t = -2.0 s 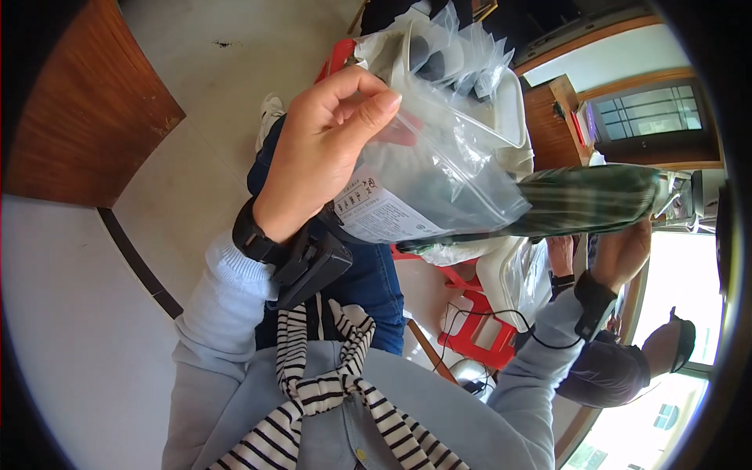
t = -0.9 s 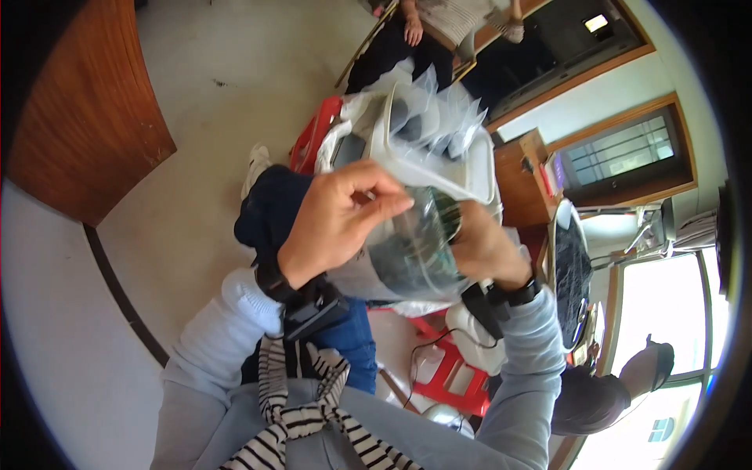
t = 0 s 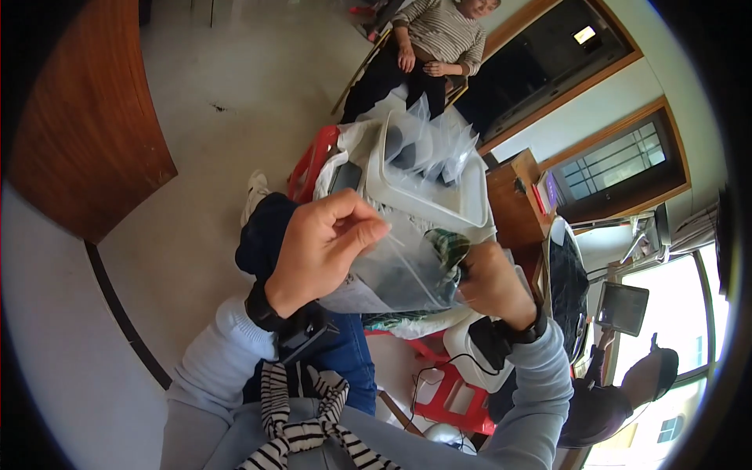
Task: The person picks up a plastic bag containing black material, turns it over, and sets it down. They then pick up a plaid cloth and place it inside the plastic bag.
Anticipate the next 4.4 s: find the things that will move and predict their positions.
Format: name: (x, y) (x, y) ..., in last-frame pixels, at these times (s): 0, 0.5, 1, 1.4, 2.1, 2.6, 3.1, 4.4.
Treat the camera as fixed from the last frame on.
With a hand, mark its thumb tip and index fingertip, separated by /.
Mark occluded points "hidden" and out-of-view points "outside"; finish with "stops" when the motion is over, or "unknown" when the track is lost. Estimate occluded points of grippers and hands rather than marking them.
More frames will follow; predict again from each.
clear labeled bag of black material: (394, 264) (386, 284) (397, 280) (393, 272) (398, 262) (408, 259) (384, 244) (476, 231)
green plaid cloth: (444, 258) (425, 245) (425, 240) (435, 256) (433, 297) (401, 309) stops
left hand: (386, 224)/(374, 229) (392, 221)/(382, 230) (403, 224)/(391, 232) (384, 218)/(372, 227) (343, 193)/(343, 203) (341, 190)/(345, 189) (336, 250)/(341, 233) (322, 244)/(325, 242)
right hand: (458, 283)/(462, 274) (426, 257)/(427, 248) (423, 252)/(419, 243) (440, 263)/(437, 253) (485, 280)/(483, 270) (430, 281)/(427, 270) (434, 267)/(426, 261) (487, 255)/(474, 266)

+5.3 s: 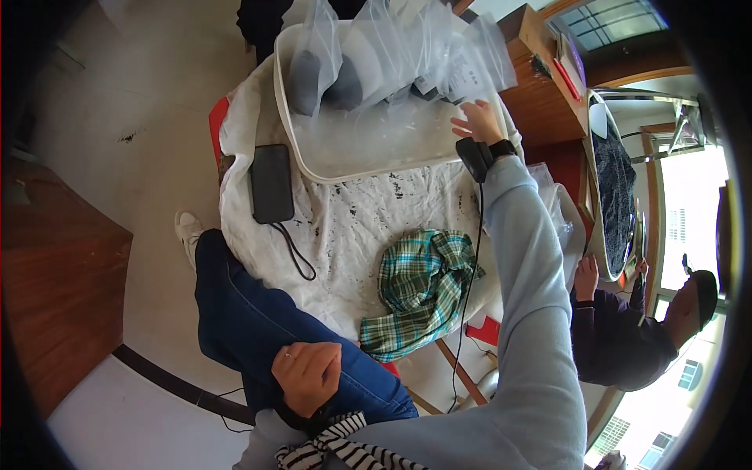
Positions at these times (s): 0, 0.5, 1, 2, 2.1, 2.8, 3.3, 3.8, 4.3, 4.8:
green plaid cloth: (421, 288) (421, 288) (421, 288) (421, 288) (421, 288) (421, 288) (421, 288) (421, 288) (421, 288) (412, 263)
clear labeled bag of black material: hidden hidden hidden hidden hidden (494, 191) (525, 187) (302, 342) (189, 355) (189, 361)
right hand: (460, 98)/(471, 100) (443, 72)/(463, 75) (452, 87)/(459, 92) (454, 102)/(451, 100) (470, 103)/(467, 98) (505, 223)/(499, 223) (524, 223)/(514, 217) (420, 336)/(395, 335) (475, 299)/(466, 293) (461, 248)/(472, 239)

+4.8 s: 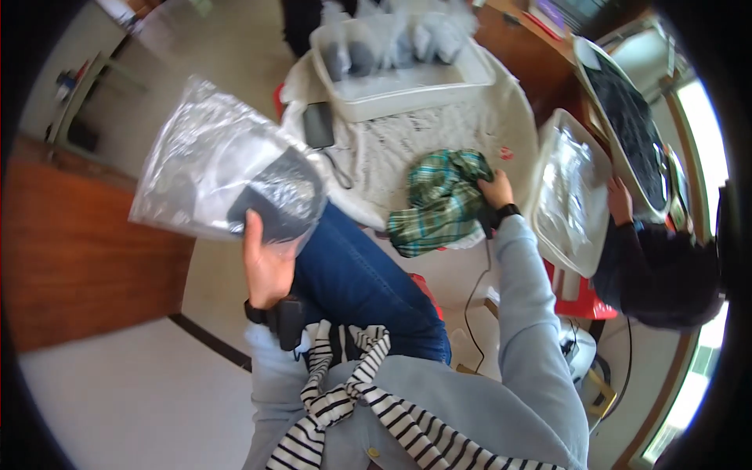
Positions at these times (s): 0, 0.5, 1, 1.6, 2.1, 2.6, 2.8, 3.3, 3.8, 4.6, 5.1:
green plaid cloth: (444, 200) (361, 203) (357, 223) (365, 223) (394, 216) (414, 204) (411, 207) (398, 217) (418, 205) (378, 229) (367, 230)
clear labeled bag of black material: (235, 170) (232, 169) (210, 178) (217, 178) (226, 275) (273, 267) (254, 251) (226, 231) (256, 262) (186, 189) (178, 186)
left hand: (245, 213)/(270, 192) (249, 206)/(276, 180) (221, 214)/(250, 181) (210, 236)/(238, 195) (235, 284)/(256, 225) (266, 256)/(260, 225) (319, 278)/(291, 243) (256, 259)/(257, 237) (278, 279)/(264, 236) (223, 224)/(241, 199) (192, 221)/(215, 185)
right hand: (482, 176)/(493, 170) (351, 227)/(347, 219) (344, 204)/(329, 203) (360, 198)/(329, 202) (358, 204)/(315, 218) (346, 227)/(327, 225) (335, 232)/(319, 226) (302, 269)/(294, 257) (345, 212)/(331, 215) (277, 257)/(268, 244) (316, 240)/(304, 241)

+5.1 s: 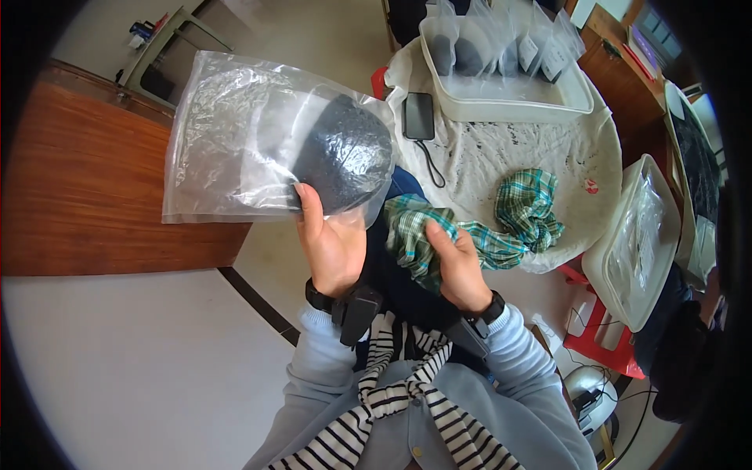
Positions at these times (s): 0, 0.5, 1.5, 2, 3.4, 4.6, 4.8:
green plaid cloth: (464, 235) (458, 232) (492, 160) (510, 176) (541, 198) (537, 214) (537, 214)
clear labeled bag of black material: (282, 143) (295, 136) (393, 192) (416, 227) (444, 236) (449, 248) (449, 246)
left hand: (292, 185)/(322, 152) (303, 194)/(336, 163) (393, 243)/(399, 222) (385, 253)/(412, 243) (387, 257)/(420, 251) stops
right hand: (417, 234)/(404, 232) (408, 269)/(394, 250) (472, 184)/(463, 157) (502, 169)/(489, 139) (557, 186)/(556, 179) (547, 215)/(541, 205) (547, 215)/(540, 205)

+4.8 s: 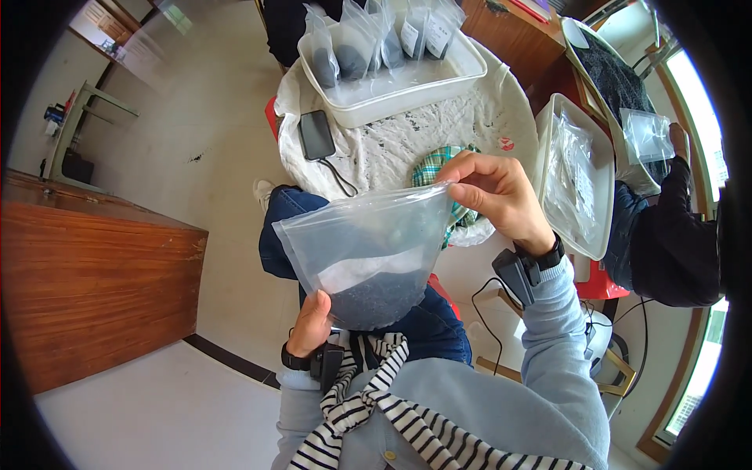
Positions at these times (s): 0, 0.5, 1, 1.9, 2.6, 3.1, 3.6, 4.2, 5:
clear labeled bag of black material: (368, 256) (366, 253) (356, 241) (349, 235) (345, 234) stops
left hand: (317, 290)/(347, 271) (320, 289)/(348, 265) (357, 299)/(348, 262) (357, 301)/(351, 269) (349, 298)/(345, 268) unknown
right hand: (451, 194)/(443, 187) (447, 182)/(441, 180) (423, 194)/(412, 178) (411, 240)/(404, 230) (413, 281)/(416, 269) (412, 277)/(419, 268) (417, 265)/(426, 260) (429, 235)/(437, 236) (413, 266)/(409, 261)

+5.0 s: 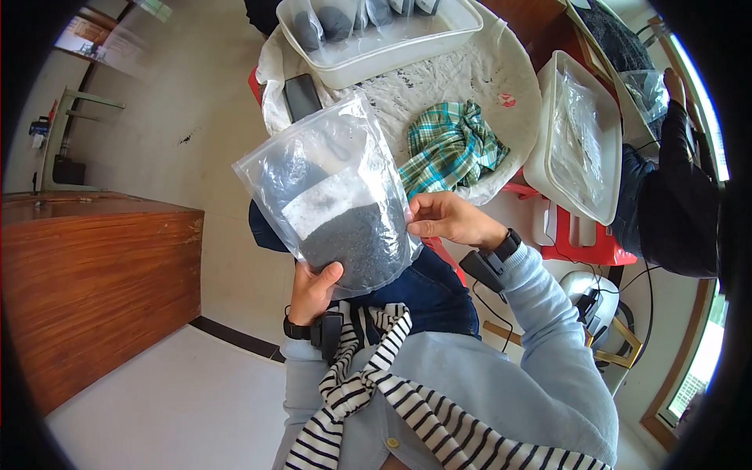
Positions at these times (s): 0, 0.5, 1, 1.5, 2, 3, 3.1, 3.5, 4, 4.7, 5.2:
clear labeled bag of black material: (331, 200) (330, 201) (331, 201) (322, 202) (403, 156) (411, 32) (402, 19) (330, 13) (317, 33) stops
left hand: (336, 265)/(333, 233) (342, 267)/(335, 233) (344, 261)/(343, 234) (334, 260)/(333, 230) (386, 238)/(375, 199) (324, 193)/(323, 190) stops
right hand: (411, 231)/(407, 225) (389, 252)/(373, 211) (393, 248)/(383, 225) (387, 250)/(373, 219) (382, 254)/(381, 210) (422, 84)/(407, 88) (414, 65)/(400, 70) (338, 40)/(347, 36) (324, 65)/(340, 66) (388, 93)/(398, 64) (449, 145)/(454, 127)

